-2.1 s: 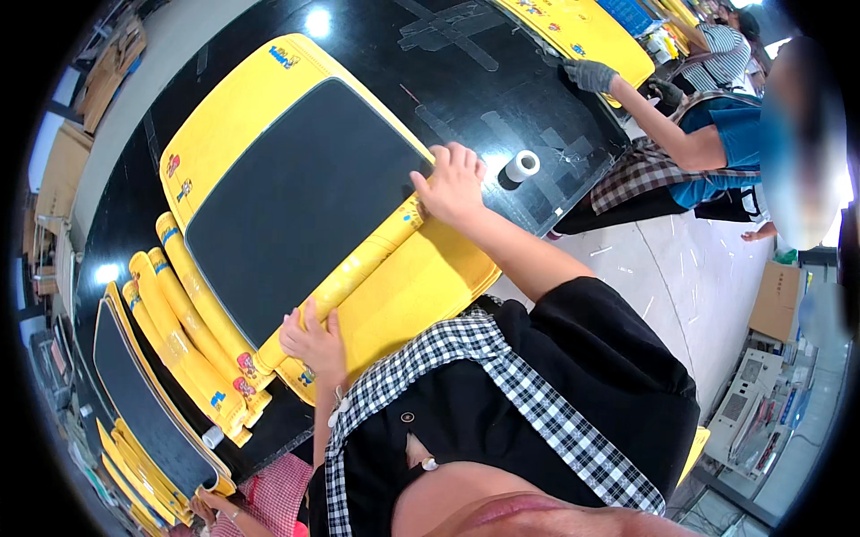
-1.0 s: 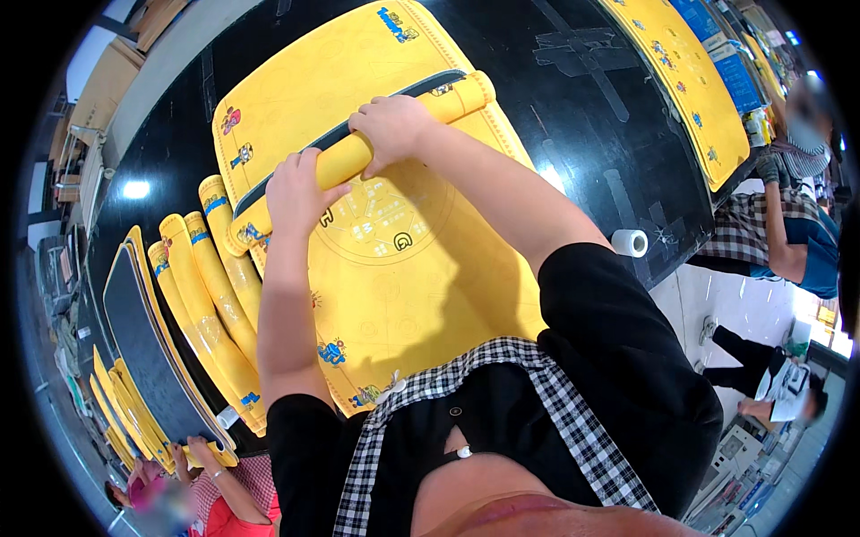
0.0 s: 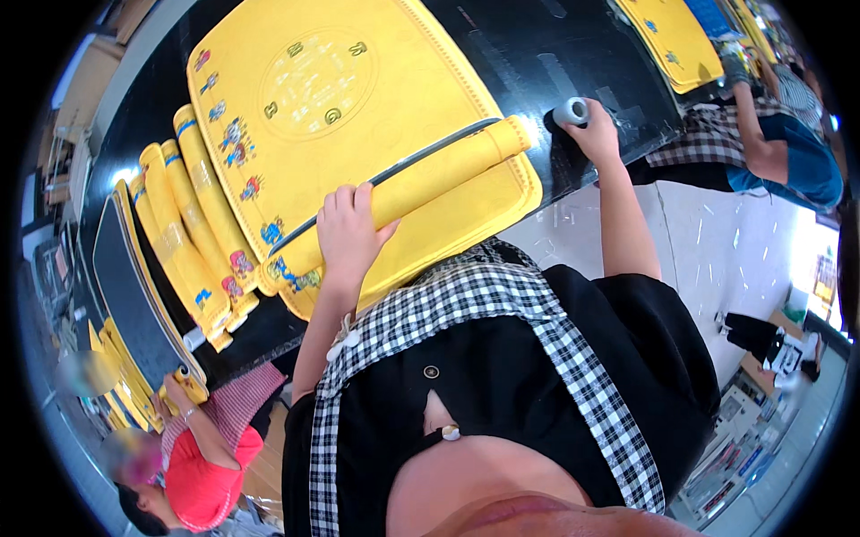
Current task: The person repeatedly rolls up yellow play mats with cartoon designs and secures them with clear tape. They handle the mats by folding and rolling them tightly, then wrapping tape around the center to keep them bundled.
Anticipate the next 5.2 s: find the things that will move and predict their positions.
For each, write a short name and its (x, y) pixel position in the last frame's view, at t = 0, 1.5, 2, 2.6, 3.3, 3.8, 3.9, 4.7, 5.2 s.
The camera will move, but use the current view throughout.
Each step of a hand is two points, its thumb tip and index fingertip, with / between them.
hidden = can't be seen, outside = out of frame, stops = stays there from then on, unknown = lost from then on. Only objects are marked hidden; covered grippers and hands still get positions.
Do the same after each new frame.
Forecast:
yellow cartoon play mat with black backing: (403, 195) (376, 206) (376, 206) (367, 190) (315, 116) (304, 83) (333, 150) (333, 13) (339, 4)
roll of clear tape: (571, 113) (311, 162) (334, 184) (345, 197) (320, 156) (283, 121) (317, 191) (329, 34) (381, 23)
left hand: (391, 219)/(367, 186) (344, 186)/(321, 171) (352, 193)/(328, 176) (338, 195)/(357, 190) (324, 157)/(331, 158) (279, 120)/(293, 119) (312, 191)/(324, 184) (334, 31)/(347, 34) (380, 35)/(380, 23)
right hand: (561, 116)/(581, 97) (329, 154)/(330, 145) (346, 163)/(353, 160) (383, 173)/(372, 138) (339, 128)/(310, 87) (330, 94)/(321, 65) (364, 163)/(356, 126) (329, 24)/(341, 0) (335, 16)/outside

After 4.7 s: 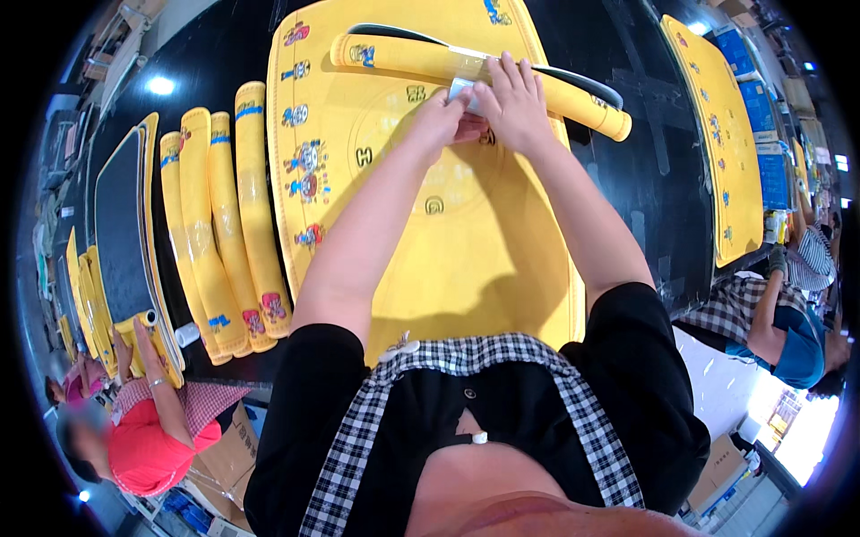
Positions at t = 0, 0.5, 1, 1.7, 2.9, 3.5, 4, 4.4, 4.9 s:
yellow cartoon play mat with black backing: (477, 70) (479, 55) (391, 136) (224, 188) stops
roll of clear tape: (465, 94) (550, 147) (567, 183) (583, 222) (639, 268) stops
left hand: (470, 92)/(478, 99) (539, 158)/(543, 140) (447, 261)/(394, 194) (346, 128)/(310, 92) (545, 300)/(557, 261) (339, 346)/(297, 334) (358, 244)/(306, 226) (307, 424)/(294, 419) (303, 340)/(283, 320)
right hand: (475, 87)/(492, 60) (473, 70)/(501, 44) (375, 139)/(389, 132) (560, 225)/(580, 200) (636, 313)/(649, 304) (543, 297)/(569, 268) (525, 307)/(558, 270) (400, 187)/(420, 142) (507, 166)/(540, 132)

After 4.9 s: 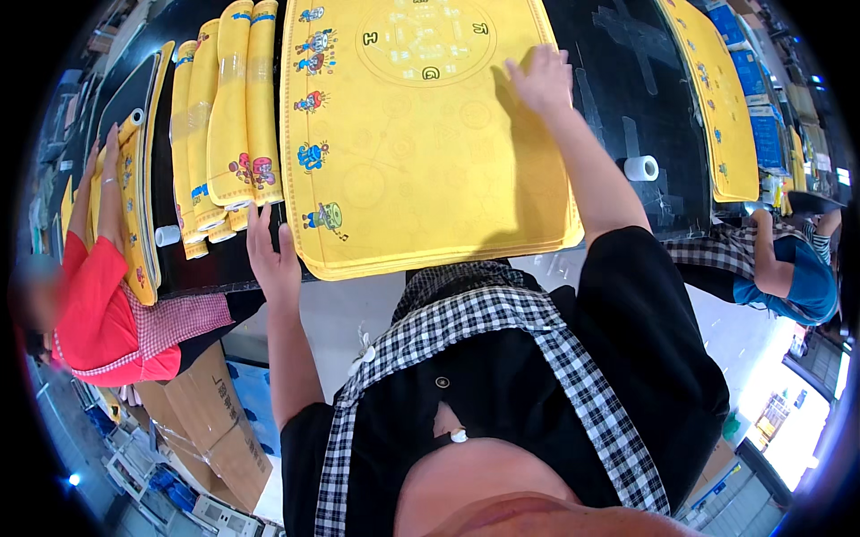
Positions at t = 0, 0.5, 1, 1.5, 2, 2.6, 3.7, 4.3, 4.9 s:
yellow cartoon play mat with black backing: (427, 44) (427, 44) (427, 44) (427, 44) (427, 44) (427, 44) (427, 46) (424, 47) (528, 26)
left hand: (284, 223)/(266, 205) (271, 237)/(257, 222) (254, 307)/(243, 296) (282, 253)/(274, 244) (293, 227)/(281, 219) (475, 249)/(471, 199) (352, 184)/(333, 161) (318, 202)/(289, 176) (460, 109)/(458, 102)
right hand: (501, 67)/(531, 41) (458, 112)/(463, 90) (343, 246)/(336, 224) (395, 278)/(381, 254) (463, 313)/(439, 283) (542, 181)/(571, 161) (566, 113)/(544, 116) (567, 121)/(541, 117) unknown

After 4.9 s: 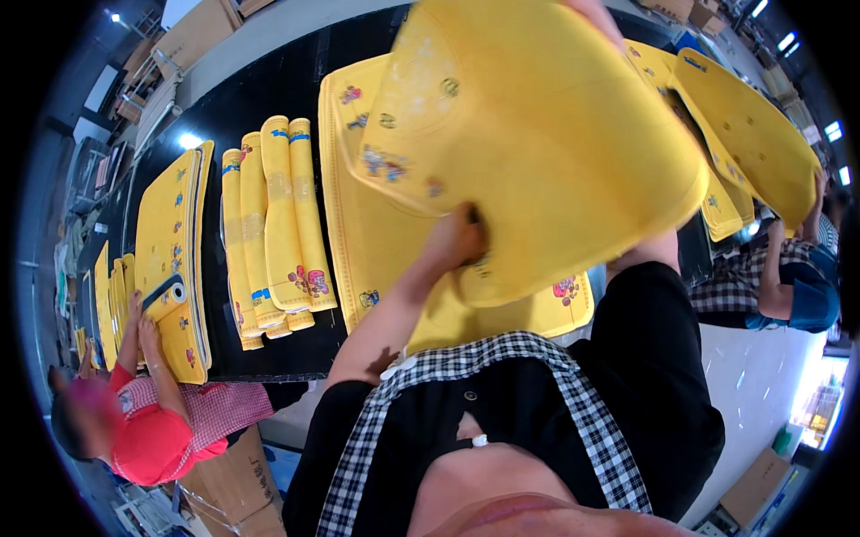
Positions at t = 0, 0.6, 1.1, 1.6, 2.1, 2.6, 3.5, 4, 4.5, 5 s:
yellow cartoon play mat with black backing: (517, 141) (419, 218) (428, 204) (436, 180) (437, 185) (444, 214) (444, 216) (443, 201) stops
left hand: (473, 223)/(470, 215) (338, 324)/(362, 314) (333, 218)/(323, 200) (332, 224)/(316, 212) (360, 299)/(325, 284) (448, 344)/(442, 321) (454, 327)/(451, 315) (433, 299)/(419, 300) (398, 296)/(387, 310) (405, 312)/(394, 310)
right hand: outside (509, 145)/(530, 134) (498, 117)/(497, 99) (527, 153)/(548, 133) (552, 243)/(576, 213) (507, 330)/(508, 305) (489, 316)/(488, 307) (480, 290)/(491, 285) (517, 268)/(536, 265) (522, 280)/(534, 272)

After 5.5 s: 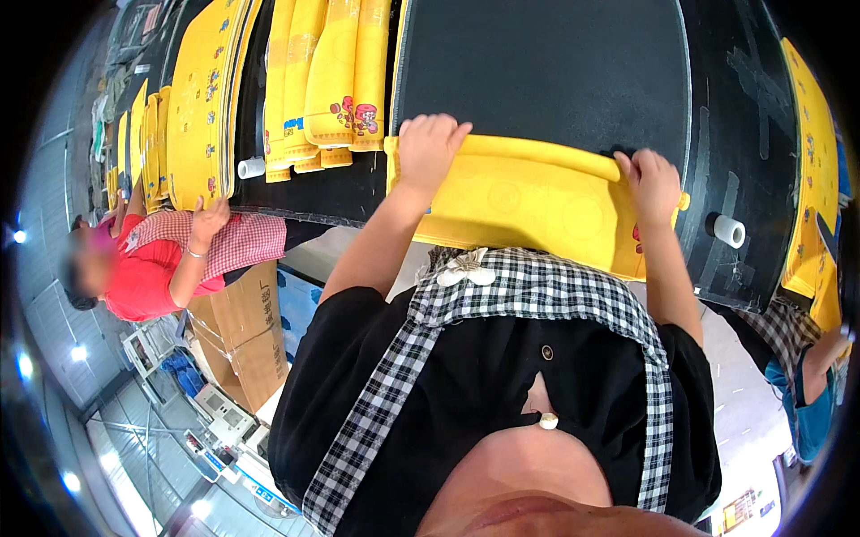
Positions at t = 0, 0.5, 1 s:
yellow cartoon play mat with black backing: (544, 60) (561, 43) (562, 40)
left hand: (464, 136)/(454, 132) (464, 88)/(452, 73) (504, 72)/(500, 52)
right hand: (617, 159)/(635, 166) (607, 103)/(630, 114) (605, 74)/(620, 82)

